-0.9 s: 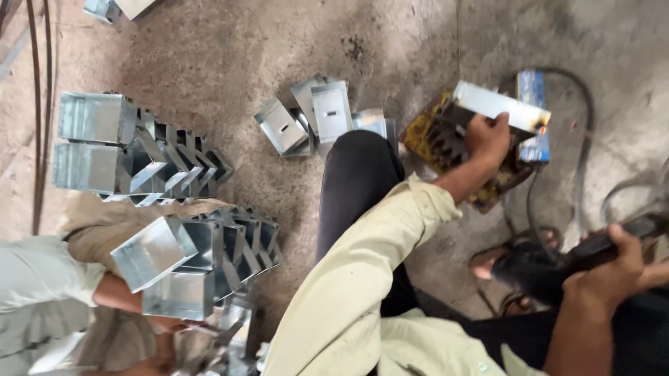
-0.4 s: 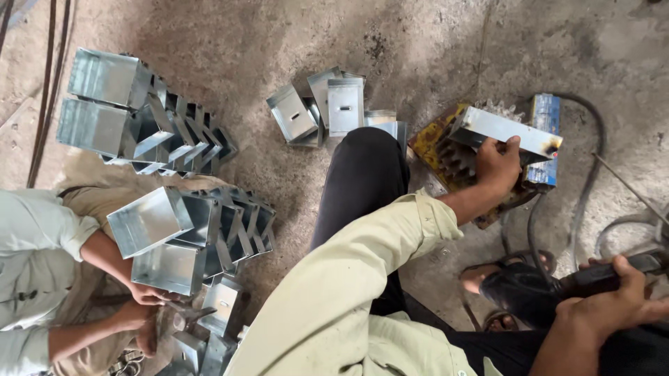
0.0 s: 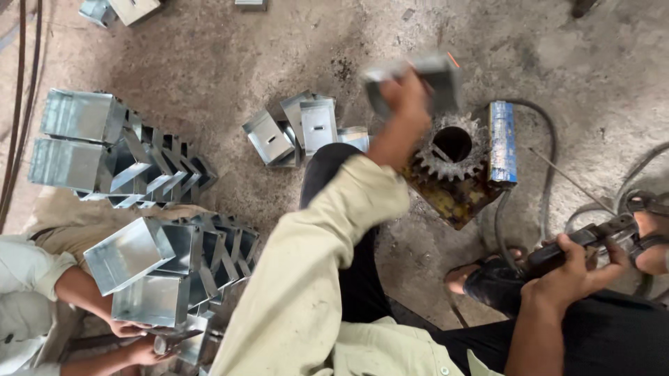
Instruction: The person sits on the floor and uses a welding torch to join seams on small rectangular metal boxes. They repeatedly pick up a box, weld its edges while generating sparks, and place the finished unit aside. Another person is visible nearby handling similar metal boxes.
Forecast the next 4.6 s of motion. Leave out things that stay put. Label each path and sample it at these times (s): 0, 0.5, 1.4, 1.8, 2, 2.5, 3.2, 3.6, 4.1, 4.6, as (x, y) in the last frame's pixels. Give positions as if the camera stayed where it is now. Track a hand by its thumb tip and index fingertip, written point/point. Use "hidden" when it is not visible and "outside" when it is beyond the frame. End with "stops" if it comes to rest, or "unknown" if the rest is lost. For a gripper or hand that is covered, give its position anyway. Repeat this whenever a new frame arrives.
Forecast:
rectangular galvanized metal box: (319, 125) (319, 125) (333, 116) (378, 59) (480, 107) (490, 165) (500, 156) stops
black welding electrode holder with rod: (580, 242) (586, 263) (582, 250) (559, 266) (566, 265) (576, 249) (566, 233) (571, 233) stops
left hand: (409, 64)/(408, 67) (319, 130)/(304, 121) (327, 135)/(325, 129) (346, 51)/(345, 37) (425, 92)/(434, 84) (461, 147)/(477, 142) (476, 80)/(485, 71) (486, 80)/(493, 67) (483, 77)/(492, 64) (488, 78)/(499, 61)
right hand: (561, 245)/(607, 243) (634, 267)/(600, 248) (595, 251)/(564, 242) (583, 257)/(554, 254) (569, 258)/(573, 260) (534, 249)/(610, 246) (529, 243)/(582, 231) (532, 239)/(601, 233) (534, 239)/(602, 232) (538, 239)/(602, 228)

